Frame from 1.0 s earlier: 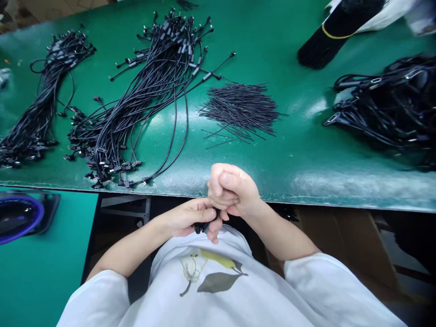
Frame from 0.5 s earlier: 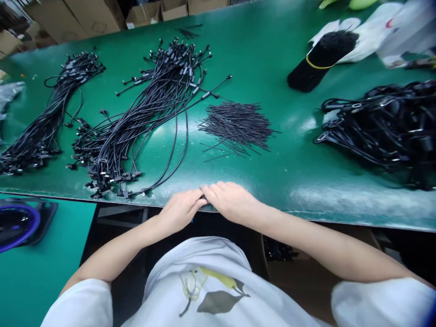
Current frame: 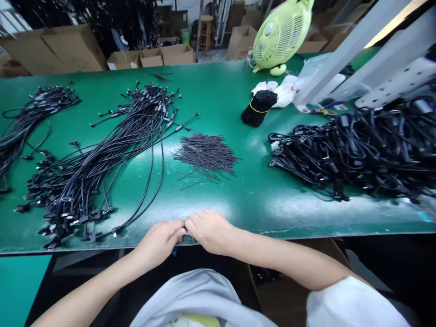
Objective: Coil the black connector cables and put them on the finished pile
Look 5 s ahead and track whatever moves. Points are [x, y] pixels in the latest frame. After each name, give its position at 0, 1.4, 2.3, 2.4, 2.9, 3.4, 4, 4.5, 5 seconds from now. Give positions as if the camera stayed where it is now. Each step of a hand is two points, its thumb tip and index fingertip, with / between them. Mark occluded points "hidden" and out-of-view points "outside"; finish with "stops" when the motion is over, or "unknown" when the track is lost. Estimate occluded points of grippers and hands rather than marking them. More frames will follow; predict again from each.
black connector cable: [185, 227] [158, 221] [172, 209] [174, 211] [165, 227] [151, 210] [153, 228] [173, 237] [161, 225]
black twist tie: hidden [222, 167] [170, 218] [169, 218] hidden hidden hidden hidden hidden
left hand: [183, 229]/[178, 241] [154, 226]/[161, 235] [168, 218]/[177, 205] [168, 220]/[177, 208] [169, 228]/[176, 210] [141, 208]/[162, 194] [148, 216]/[167, 219] [160, 241]/[171, 230] [161, 229]/[174, 223]
right hand: [190, 229]/[192, 231] [225, 166]/[224, 167] [177, 225]/[178, 225] [175, 230]/[172, 229] [167, 241]/[170, 235] [157, 214]/[162, 219] [159, 234]/[166, 237] [165, 228]/[174, 239] [164, 235]/[170, 238]

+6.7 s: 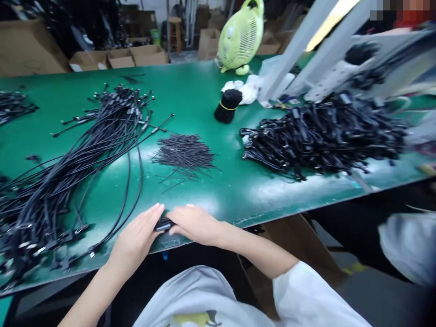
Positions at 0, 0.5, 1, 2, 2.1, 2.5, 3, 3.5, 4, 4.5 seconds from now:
black connector cable: [163, 223] [335, 103] hidden hidden hidden hidden hidden hidden hidden hidden
black connector cable: [129, 168] [129, 168] [124, 173] [62, 179] [96, 156] [106, 225] [85, 262] [128, 262] [138, 242] [148, 242]
left hand: [162, 227]/[167, 207] [123, 228]/[117, 213] [113, 233]/[117, 229] outside/[8, 304] outside/[13, 297] [88, 274]/[103, 258] outside outside/[128, 302] [109, 258]/[130, 267] [136, 249]/[150, 258]
right hand: [168, 230]/[171, 222] [317, 111]/[303, 115] [177, 181]/[171, 175] unknown

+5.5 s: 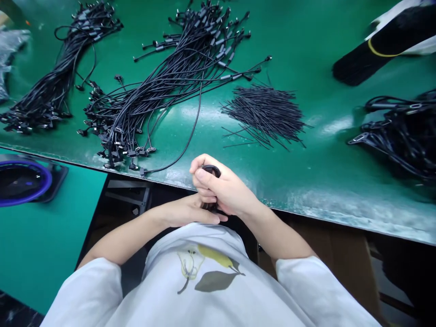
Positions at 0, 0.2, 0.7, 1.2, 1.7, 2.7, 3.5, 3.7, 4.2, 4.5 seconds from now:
black connector cable: [212, 188] [213, 188] [215, 188] [215, 187] [219, 185] [220, 202] [213, 169] [227, 168] [211, 170] [206, 178]
black twist tie: hidden hidden hidden hidden hidden hidden [326, 119] [219, 171] [205, 172] hidden
left hand: [223, 220]/[231, 207] [220, 224]/[226, 217] [226, 210]/[221, 213] [214, 187]/[221, 203] [214, 183]/[222, 197] [215, 202]/[210, 213] [217, 171]/[218, 169] [222, 174]/[227, 167] [204, 176]/[212, 159] [206, 180]/[207, 161]
right hand: [195, 169]/[196, 171] [202, 168]/[204, 176] [206, 158]/[209, 167] [212, 152]/[211, 155] [247, 160]/[230, 178] [221, 209]/[226, 204] [324, 132]/[320, 134] [239, 170]/[237, 174] [209, 184]/[205, 178] [211, 187]/[210, 186]

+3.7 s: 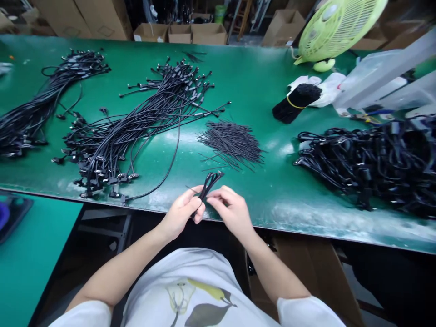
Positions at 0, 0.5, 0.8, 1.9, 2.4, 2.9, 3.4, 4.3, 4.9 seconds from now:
black connector cable: [205, 191] [191, 193] [187, 201] [181, 197] [163, 206] [176, 190] [179, 187] [186, 188] [185, 209]
black twist tie: [199, 193] [186, 195] hidden hidden hidden hidden hidden hidden hidden
left hand: [201, 197]/[205, 190] [185, 200]/[192, 182] [188, 204]/[188, 185] [165, 197]/[189, 198] [141, 184]/[170, 212] [174, 192]/[181, 184] [177, 185]/[185, 189] [179, 191]/[191, 203] [184, 198]/[208, 228]
right hand: [216, 192]/[215, 196] [190, 208]/[186, 202] [192, 210]/[191, 209] [183, 189]/[187, 195] [179, 202]/[185, 210] [176, 195]/[179, 194] [191, 180]/[192, 168] [187, 193]/[180, 169] [193, 193]/[179, 184]

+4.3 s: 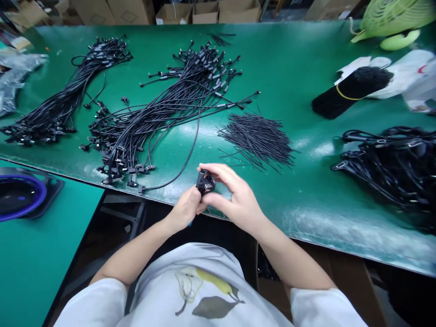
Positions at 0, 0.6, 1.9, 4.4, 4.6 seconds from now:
black connector cable: [204, 186] [202, 208] [222, 194] hidden hidden
black connector cable: [199, 124] [199, 124] [199, 124] [208, 121] [184, 128]
left hand: [197, 188]/[207, 201] [201, 196]/[225, 230] [218, 200]/[218, 217] [115, 183]/[112, 194] [119, 180]/[127, 186]
right hand: [206, 192]/[199, 166] [212, 192]/[197, 181] [222, 197]/[216, 175] unknown

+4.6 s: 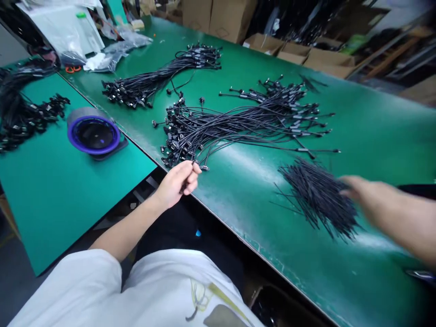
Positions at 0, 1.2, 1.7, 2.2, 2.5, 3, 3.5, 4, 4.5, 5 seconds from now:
black connector cable: [252, 145] [238, 185] [250, 196] [253, 212] [261, 228] [257, 219] [248, 222] [251, 230] [247, 241] [256, 230]
left hand: [194, 166]/[198, 175] [226, 179]/[231, 174] [245, 192]/[245, 203] [253, 223]/[244, 226] [259, 246]/[238, 250] [259, 236]/[254, 239] [250, 244]/[257, 236] [255, 221]/[258, 241] [259, 231]/[259, 256] [257, 226]/[259, 227]

